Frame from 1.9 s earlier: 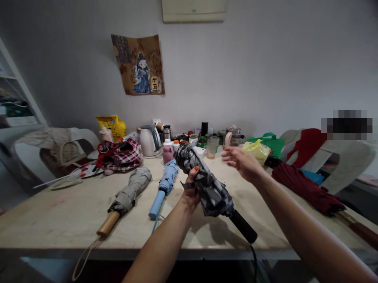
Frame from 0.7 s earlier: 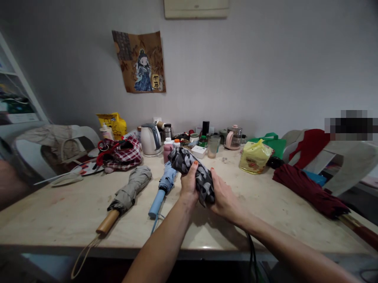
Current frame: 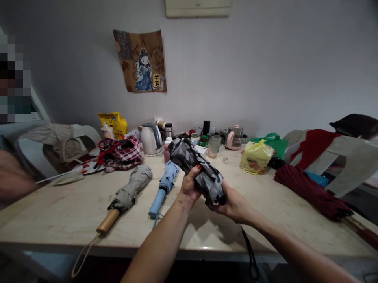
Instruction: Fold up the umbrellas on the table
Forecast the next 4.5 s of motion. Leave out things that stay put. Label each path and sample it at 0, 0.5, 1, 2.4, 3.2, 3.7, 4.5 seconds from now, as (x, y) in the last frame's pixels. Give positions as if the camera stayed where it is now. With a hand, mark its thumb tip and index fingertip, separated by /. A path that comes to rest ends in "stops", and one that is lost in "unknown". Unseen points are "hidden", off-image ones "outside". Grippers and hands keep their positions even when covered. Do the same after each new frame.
gray camouflage umbrella: (206, 178) (207, 193) (206, 182) (215, 199) (227, 198) (228, 199) (204, 177)
left hand: (201, 167)/(202, 166) (197, 180)/(207, 168) (205, 169)/(206, 170) unknown
right hand: (213, 204)/(213, 188) (226, 238)/(211, 226) (226, 198)/(216, 184) (212, 170)/(205, 174) (237, 187)/(231, 180) (239, 192)/(238, 197) (224, 179)/(232, 187)

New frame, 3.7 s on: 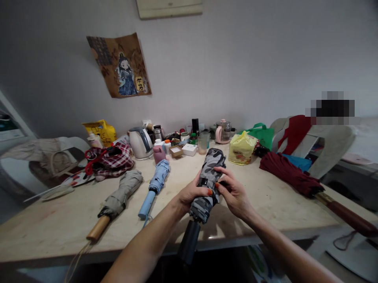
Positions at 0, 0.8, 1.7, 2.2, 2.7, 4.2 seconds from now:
gray camouflage umbrella: (207, 191) (184, 173) (185, 173) (180, 173) (186, 173) hidden
left hand: (212, 192)/(212, 171) (188, 175)/(192, 174) (196, 179)/(191, 172) (192, 175)/(189, 175) (195, 181)/(192, 173) unknown
right hand: (217, 183)/(217, 188) (207, 173)/(215, 180) (196, 169)/(200, 175) (203, 181)/(201, 172) (206, 175)/(212, 184) (209, 184)/(212, 188)

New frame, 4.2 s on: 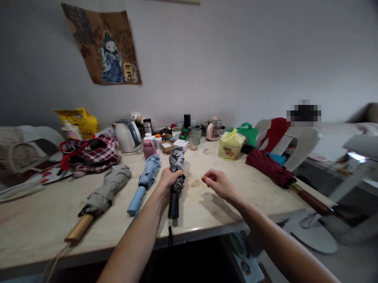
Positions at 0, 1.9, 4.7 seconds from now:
burgundy umbrella: (273, 170) (195, 174) (204, 170)
right hand: (203, 178)/(205, 182) (204, 198)/(203, 180) (247, 168)/(248, 165)

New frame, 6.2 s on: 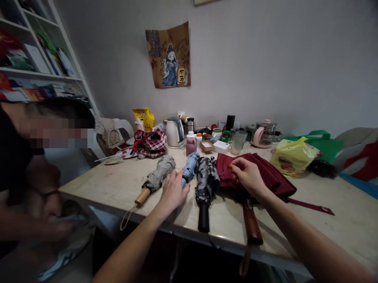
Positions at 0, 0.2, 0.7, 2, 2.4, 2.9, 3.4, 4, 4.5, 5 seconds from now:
light blue umbrella: (189, 169) (187, 169) (183, 178) (181, 176) (178, 160) (184, 170) (179, 172) stops
beige umbrella with wooden handle: (157, 177) (157, 177) (157, 177) (157, 177) (157, 177) (157, 177) (159, 174) (158, 173) (144, 172) (120, 174)
left hand: (187, 185)/(184, 172) (181, 186)/(179, 171) (170, 199)/(174, 184) (169, 200)/(164, 177) (168, 192)/(163, 178) (164, 187)/(168, 187) (153, 186)/(147, 182) (155, 189)/(151, 180) (138, 198)/(135, 181) (106, 206)/(110, 207)
right hand: (229, 167)/(231, 169) (229, 176)/(230, 178) (193, 170)/(186, 169) (210, 164)/(208, 164) (206, 171)/(204, 160) (212, 175)/(210, 166) (213, 180)/(210, 173) (213, 181)/(209, 178) (160, 178)/(151, 175) (166, 178)/(164, 183)

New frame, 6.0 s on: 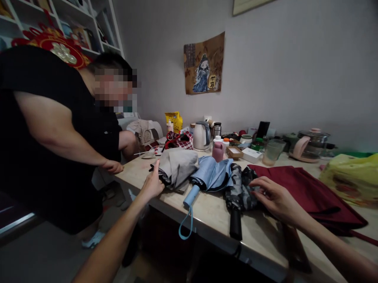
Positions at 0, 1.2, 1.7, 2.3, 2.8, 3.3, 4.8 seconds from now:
gray camouflage umbrella: (238, 193) (232, 188) (219, 175) (232, 190) stops
burgundy umbrella: (302, 199) (282, 196) (271, 192) (275, 192) (302, 178) (310, 197) (294, 197)
light blue umbrella: (209, 175) (208, 176) (225, 169) stops
left hand: (161, 184)/(157, 161) (224, 193)/(230, 177) (234, 191)/(240, 183) (304, 230)/(278, 215) (286, 172)/(274, 167) (271, 157)/(264, 151) (313, 169)/(305, 151)
right hand: (253, 190)/(249, 189) (272, 229)/(272, 208) (268, 233)/(264, 211) (301, 247)/(295, 217) (313, 160)/(316, 159) (314, 154)/(314, 153) (315, 164)/(303, 162)

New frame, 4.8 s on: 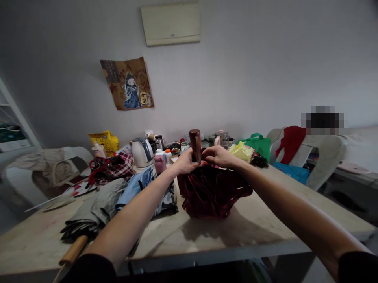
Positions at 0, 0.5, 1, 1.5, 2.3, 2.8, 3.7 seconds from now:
burgundy umbrella: (209, 187) (206, 186) (207, 187) (208, 189) (208, 188) (207, 194) (205, 201)
left hand: (206, 165)/(204, 151) (205, 160)/(202, 156) (208, 166)/(206, 158) (207, 164)/(202, 162) (205, 164)/(203, 156) (213, 170)/(206, 161) (207, 174)/(203, 167)
right hand: (208, 160)/(203, 160) (217, 165)/(217, 163) (206, 163)/(204, 165) (223, 151)/(218, 151) (227, 156)/(224, 157) (210, 165)/(205, 167) (212, 164)/(205, 167)

